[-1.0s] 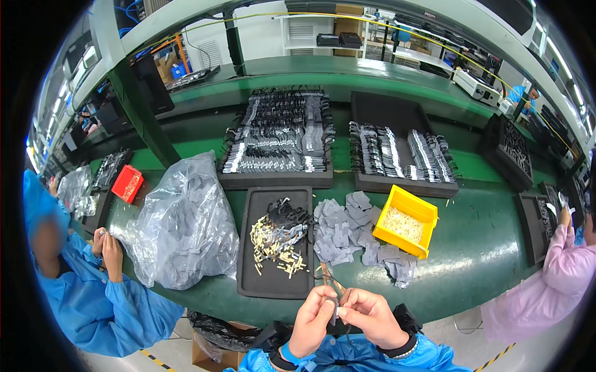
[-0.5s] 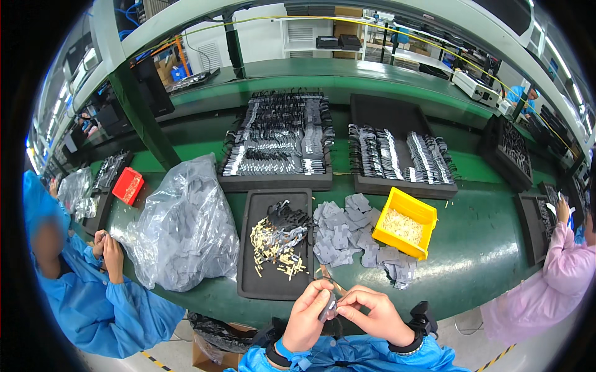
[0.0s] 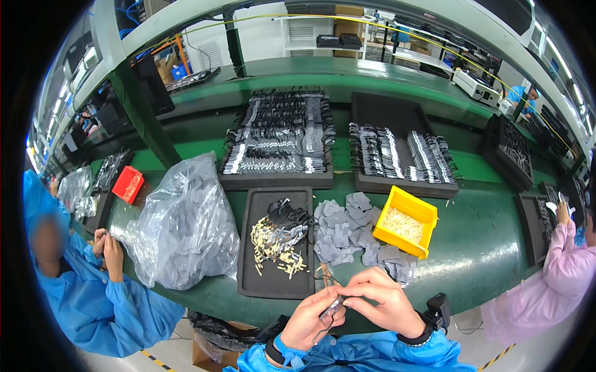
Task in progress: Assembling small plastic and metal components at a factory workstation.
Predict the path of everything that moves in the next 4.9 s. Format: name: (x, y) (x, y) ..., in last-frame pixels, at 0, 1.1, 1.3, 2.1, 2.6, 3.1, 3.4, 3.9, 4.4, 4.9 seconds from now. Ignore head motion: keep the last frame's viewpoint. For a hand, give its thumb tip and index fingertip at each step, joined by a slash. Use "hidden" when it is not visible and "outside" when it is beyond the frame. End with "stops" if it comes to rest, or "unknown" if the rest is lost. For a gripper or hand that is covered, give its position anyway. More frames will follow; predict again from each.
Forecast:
black and gray eyeglass temple arm: (331, 310) (327, 306) (328, 305) (331, 312) (326, 312) (324, 312) (327, 312) (324, 320) (328, 316) (328, 312)
left hand: (332, 292)/(345, 290) (332, 309)/(334, 293) (331, 308)/(332, 294) (323, 308)/(327, 306) (323, 315)/(336, 313) (322, 316)/(334, 315) (324, 315)/(324, 316) (331, 315)/(330, 312) (331, 316)/(332, 309) (327, 310)/(325, 311)
right hand: (348, 303)/(346, 293) (349, 302)/(344, 296) (349, 303)/(344, 298) (342, 314)/(339, 307) (342, 317)/(340, 310) (340, 319)/(335, 309) (341, 319)/(334, 310) (342, 316)/(339, 310) (340, 316)/(337, 311) (340, 313)/(332, 306)

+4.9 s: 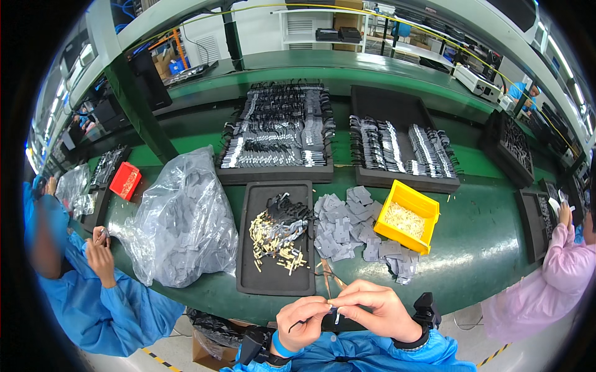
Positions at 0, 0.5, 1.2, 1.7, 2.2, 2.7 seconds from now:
right hand: (342, 311)/(333, 304) (342, 317)/(345, 312) (346, 310)/(351, 307) stops

